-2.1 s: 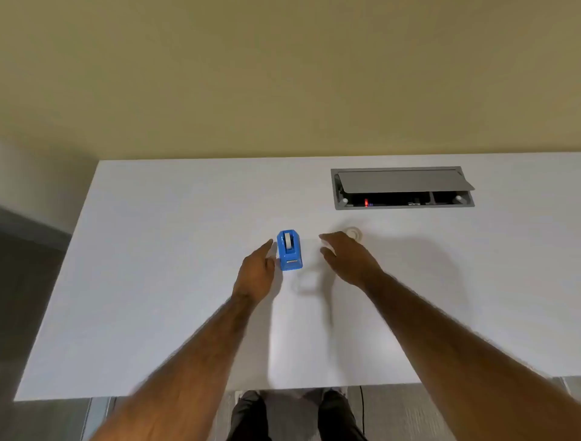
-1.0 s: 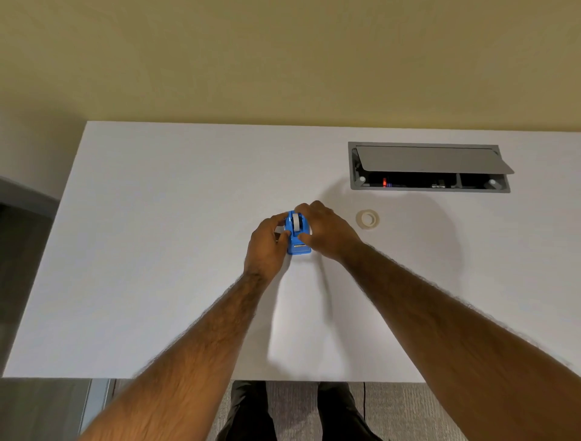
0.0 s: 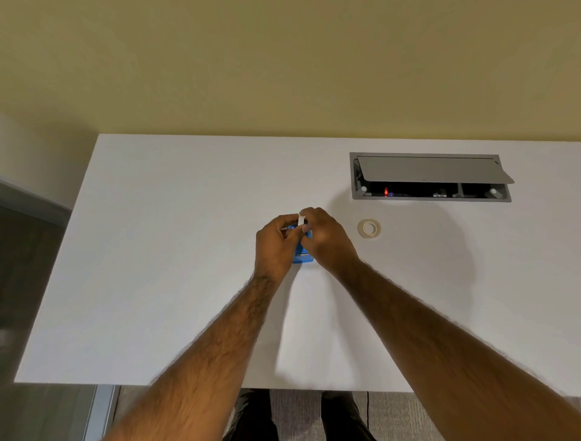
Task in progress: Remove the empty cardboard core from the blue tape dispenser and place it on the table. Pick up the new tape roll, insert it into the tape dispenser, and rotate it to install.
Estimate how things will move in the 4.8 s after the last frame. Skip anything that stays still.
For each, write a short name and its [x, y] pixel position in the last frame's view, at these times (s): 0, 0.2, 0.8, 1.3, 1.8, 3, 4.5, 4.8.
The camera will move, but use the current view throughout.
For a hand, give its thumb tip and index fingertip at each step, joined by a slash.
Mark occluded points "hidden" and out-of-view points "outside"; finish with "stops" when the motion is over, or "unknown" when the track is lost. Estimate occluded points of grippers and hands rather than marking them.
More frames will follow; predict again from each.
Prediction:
empty white cardboard tape core: [301, 221] [296, 216] [299, 214] [296, 182] [301, 179] [297, 184] stops
roll of clear tape: [369, 228] [369, 228] [369, 228] [369, 228] [369, 228] [369, 228] [309, 208] [302, 212]
small black spindle hub: [305, 223] [303, 219] [305, 216] [314, 224] [320, 228] [300, 216] stops
left hand: [302, 225]/[298, 216] [299, 219]/[301, 213] [296, 212]/[303, 211] [289, 179]/[290, 178] [289, 177]/[295, 178] [293, 222]/[296, 212] [295, 213]/[298, 211] [292, 212]/[296, 210]
right hand: [301, 229]/[303, 218] [299, 226]/[301, 214] [302, 221]/[308, 218] [314, 226]/[318, 225] [320, 231]/[324, 230] [305, 221]/[305, 216] [310, 216]/[305, 199] [301, 218]/[297, 200]

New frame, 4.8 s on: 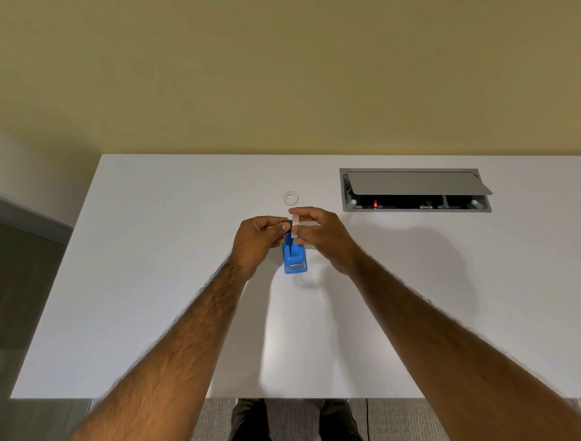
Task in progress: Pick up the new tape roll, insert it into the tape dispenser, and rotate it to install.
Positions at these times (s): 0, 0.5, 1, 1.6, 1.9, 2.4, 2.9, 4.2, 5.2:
roll of clear tape: [295, 224] [294, 226] [296, 230] [295, 234] [297, 238] [297, 239] stops
small black spindle hub: [290, 225] [289, 224] [290, 227] [290, 233] [292, 238] stops
left hand: [285, 224]/[289, 221] [287, 228]/[292, 222] [289, 232]/[291, 228] [287, 242]/[289, 237] [286, 245]/[286, 234] [282, 246]/[281, 237] [283, 246]/[283, 235] [295, 250]/[292, 236] [295, 250]/[291, 236]
right hand: [294, 229]/[290, 213] [293, 223]/[292, 216] [293, 227]/[292, 222] [298, 248]/[292, 227] [299, 248]/[295, 228] [300, 248]/[294, 231] [297, 250]/[294, 238] [296, 238]/[299, 236] [297, 236]/[296, 235]

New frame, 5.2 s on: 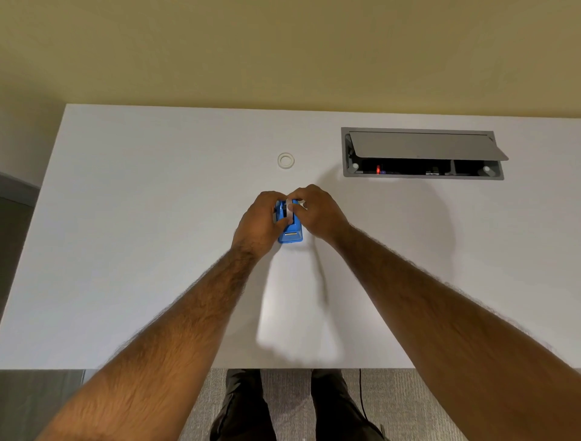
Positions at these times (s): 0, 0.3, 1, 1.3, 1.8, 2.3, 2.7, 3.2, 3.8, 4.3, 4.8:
right hand: [292, 202]/[291, 202] [294, 195]/[295, 199] [293, 202]/[291, 201] [290, 196]/[291, 201] [292, 207]/[293, 203] [295, 200]/[293, 203] [291, 209]/[292, 204] [291, 198]/[291, 197] [290, 213]/[290, 209] [292, 206]/[298, 216] [293, 203]/[296, 202]

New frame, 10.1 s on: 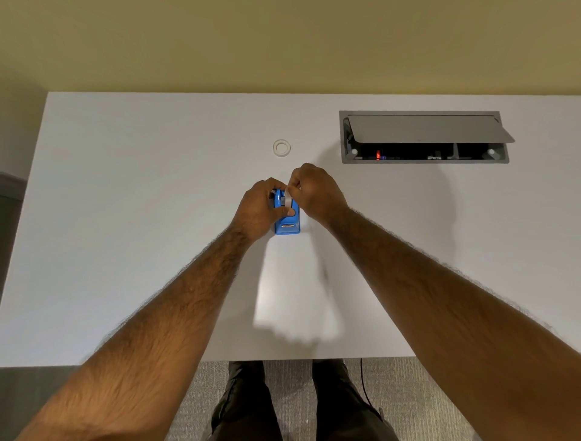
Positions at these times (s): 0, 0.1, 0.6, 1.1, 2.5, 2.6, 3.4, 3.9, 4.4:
right hand: [290, 184]/[296, 192] [288, 184]/[296, 191] [294, 183]/[296, 190] [288, 197]/[289, 191] [294, 192]/[297, 197] stops

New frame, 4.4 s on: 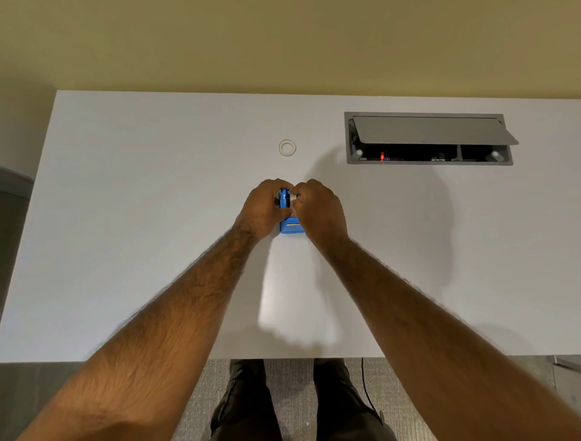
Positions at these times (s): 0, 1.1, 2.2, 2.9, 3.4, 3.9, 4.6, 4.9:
left hand: [294, 212]/[290, 194] [292, 214]/[289, 194] [296, 214]/[290, 192] [280, 194]/[292, 187] [285, 192]/[295, 188] [277, 196]/[288, 187] stops
right hand: [299, 194]/[298, 198] [298, 196]/[303, 197] [301, 188]/[301, 195] [296, 198]/[286, 211] [291, 203]/[286, 211] [288, 212]/[286, 214] [291, 221]/[290, 225] [291, 227]/[289, 229]

